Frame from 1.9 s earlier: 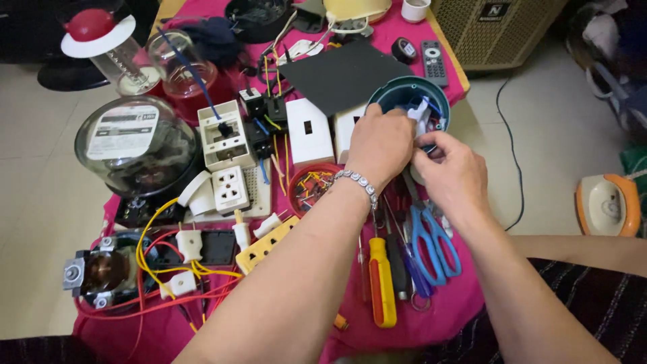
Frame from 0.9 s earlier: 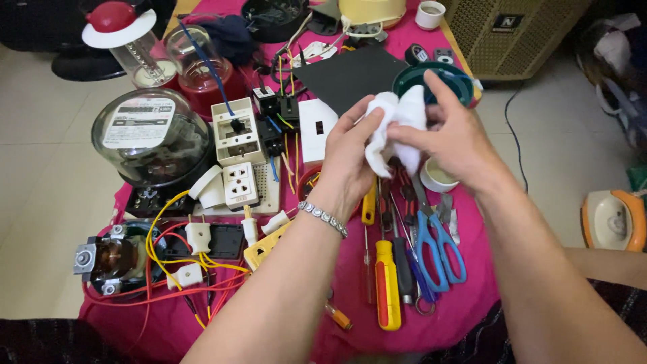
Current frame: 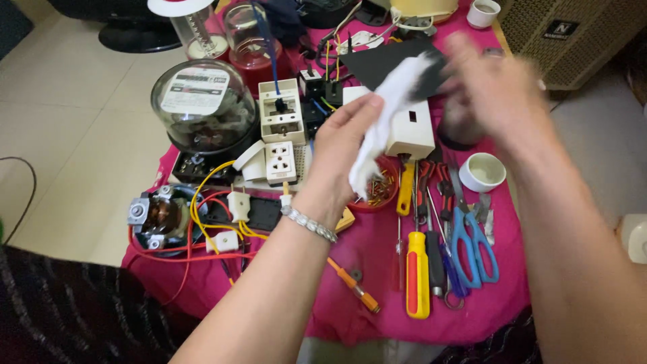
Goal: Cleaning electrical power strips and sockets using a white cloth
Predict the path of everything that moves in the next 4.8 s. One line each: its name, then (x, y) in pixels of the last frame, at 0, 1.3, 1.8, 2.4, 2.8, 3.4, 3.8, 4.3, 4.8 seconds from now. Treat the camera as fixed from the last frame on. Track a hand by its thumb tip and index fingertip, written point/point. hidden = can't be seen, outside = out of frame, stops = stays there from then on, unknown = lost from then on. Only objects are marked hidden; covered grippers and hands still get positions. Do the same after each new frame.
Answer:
white cotton cloth: (382, 126) (346, 242) (383, 235) (352, 226) (393, 191) (285, 281) hidden hidden hidden
left hand: (372, 104)/(375, 99) (339, 225)/(341, 212) (343, 240)/(343, 217) (280, 204)/(341, 196) (314, 214)/(371, 213) (253, 203)/(282, 200) (267, 191)/(293, 190) (289, 203)/(314, 207) (317, 253)/(343, 222)
right hand: (454, 41)/(448, 80) (381, 265)/(345, 235) (388, 233)/(399, 210) (363, 245)/(359, 222) (391, 194)/(406, 189) (288, 240)/(251, 237) (236, 320)/(250, 238) (308, 239)/(300, 250) (349, 220)/(350, 187)

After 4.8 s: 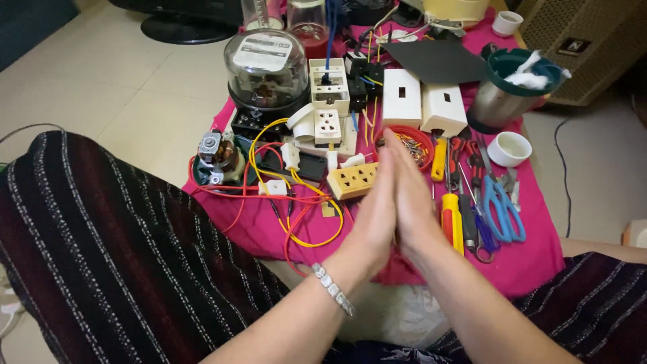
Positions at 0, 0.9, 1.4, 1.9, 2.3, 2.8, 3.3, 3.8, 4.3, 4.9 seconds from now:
white cotton cloth: hidden (316, 143) (320, 168) (326, 170) (331, 172) (339, 175) (353, 153) (406, 170) (393, 188) (393, 175)
left hand: (389, 155)/(395, 155) (307, 140)/(320, 131) (298, 126)/(313, 123) (415, 163)/(415, 162) (374, 158)/(369, 143) (310, 133)/(346, 122) (358, 149)/(352, 131) (394, 170)/(385, 156) (387, 151)/(389, 152) (373, 157)/(374, 154)
right hand: (397, 157)/(396, 135) (357, 147)/(332, 156) (383, 171)/(363, 172) (409, 147)/(405, 131) (392, 147)/(380, 146) (408, 124)/(351, 135) (377, 165)/(381, 148) (417, 142)/(418, 132) (388, 165)/(392, 150) (402, 166)/(414, 143)

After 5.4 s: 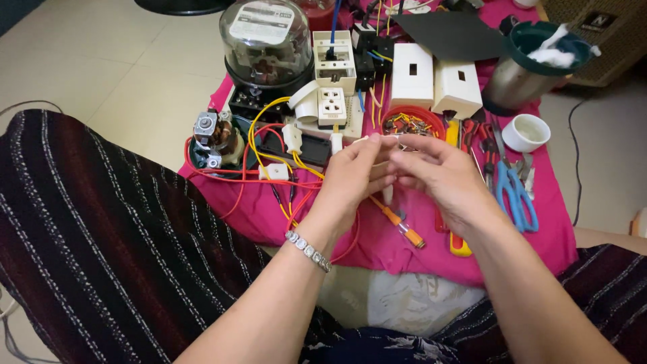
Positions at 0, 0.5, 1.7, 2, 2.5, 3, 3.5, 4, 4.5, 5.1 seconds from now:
white cotton cloth: (390, 187) (402, 168) (399, 151) (428, 143) (429, 144) (419, 150) (389, 151) (364, 152) (378, 162) (406, 157)
yellow power strip: (370, 165) (370, 165) (373, 162) (374, 161) (380, 160) (389, 178) (378, 178) (361, 177) (365, 171) (380, 174)
left hand: (376, 137)/(393, 141) (356, 136)/(362, 127) (400, 141)/(390, 145) (380, 187)/(347, 137) (376, 180)/(357, 144) (386, 198)/(378, 153) (373, 201)/(363, 156) (374, 192)/(354, 165) (370, 193)/(356, 157) (363, 188)/(367, 153)
right hand: (391, 157)/(399, 139) (398, 175)/(405, 155) (399, 149)/(400, 134) (435, 143)/(433, 120) (438, 147)/(445, 125) (435, 150)/(436, 132) (396, 162)/(404, 140) (370, 159)/(374, 148) (384, 172)/(387, 161) (410, 158)/(415, 157)

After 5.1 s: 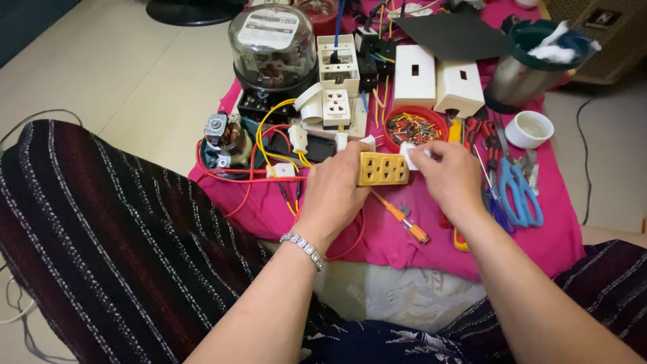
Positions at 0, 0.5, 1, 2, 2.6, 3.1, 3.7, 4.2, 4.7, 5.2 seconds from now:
white cotton cloth: (409, 155) (383, 151) (377, 150) (409, 151) (424, 160) (374, 156) (373, 151) (382, 154) (371, 167) (424, 160)
yellow power strip: (381, 169) (383, 171) (382, 174) (381, 166) (382, 167) (369, 174) (371, 171) (374, 170) (383, 174) (391, 178)
left hand: (367, 185)/(370, 151) (360, 183)/(362, 154) (359, 184)/(359, 160) (364, 181)/(364, 151) (373, 182)/(365, 150) (378, 184)/(366, 134) (381, 185)/(366, 124) (382, 187)/(367, 122) (380, 182)/(362, 120) (394, 199)/(381, 171)
right hand: (413, 155)/(418, 155) (379, 157)/(382, 145) (374, 158)/(376, 147) (407, 156)/(410, 148) (426, 162)/(426, 156) (378, 160)/(378, 155) (380, 159)/(380, 155) (386, 160)/(387, 155) (368, 163)/(368, 157) (429, 159)/(427, 157)

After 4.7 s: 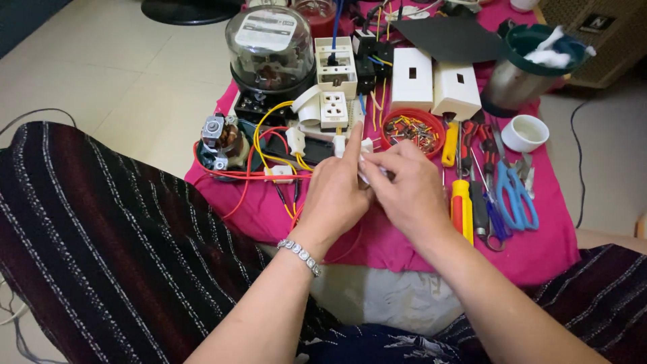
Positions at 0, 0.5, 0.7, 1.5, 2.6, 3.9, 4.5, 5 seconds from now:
white cotton cloth: (366, 172) (418, 164) (415, 149) (374, 123) (345, 117) (320, 145) (327, 134) (340, 143)
yellow power strip: (378, 179) (385, 183) (388, 164) (367, 151) (342, 163) (323, 158) (334, 168) (329, 161)
left hand: (375, 187)/(357, 125) (388, 203)/(376, 176) (390, 184)/(383, 160) (385, 162)/(371, 137) (321, 128)/(342, 140) (302, 126)/(325, 137) (314, 130)/(333, 136) (305, 138)/(322, 141)
right hand: (363, 168)/(363, 161) (423, 164)/(421, 162) (425, 147)/(418, 145) (380, 125)/(381, 126) (350, 120)/(352, 113) (327, 149)/(325, 141) (335, 139)/(333, 131) (334, 157)/(337, 140)

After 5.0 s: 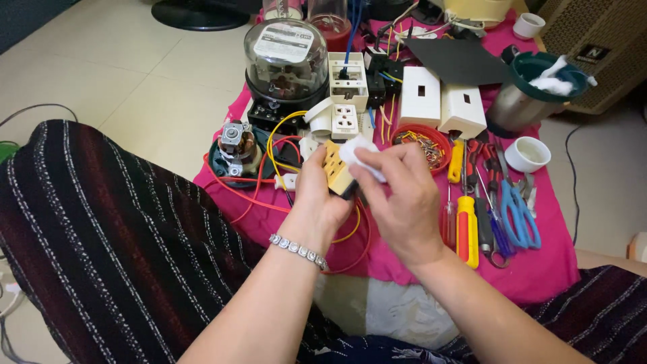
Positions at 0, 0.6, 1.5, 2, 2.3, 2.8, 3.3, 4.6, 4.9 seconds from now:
white cotton cloth: (359, 154) (356, 162) (424, 138) (378, 144) (388, 137) (364, 155) (369, 149) (365, 135) (358, 201)
yellow power strip: (339, 170) (341, 171) (359, 163) (357, 170) (364, 177) (363, 171) (367, 181) (365, 189) (344, 154)
left hand: (317, 146)/(332, 150) (324, 146)/(336, 151) (347, 125)/(376, 146) (346, 132)/(365, 153) (354, 134)/(370, 155) (337, 128)/(352, 132) (348, 130)/(365, 139) (339, 129)/(356, 126) (325, 125)/(322, 117)
right hand: (352, 167)/(357, 151) (356, 180)/(354, 176) (427, 145)/(431, 138) (376, 158)/(377, 148) (387, 147)/(388, 139) (362, 159)/(366, 150) (370, 149)/(371, 141) (361, 147)/(362, 135) (349, 210)/(346, 198)

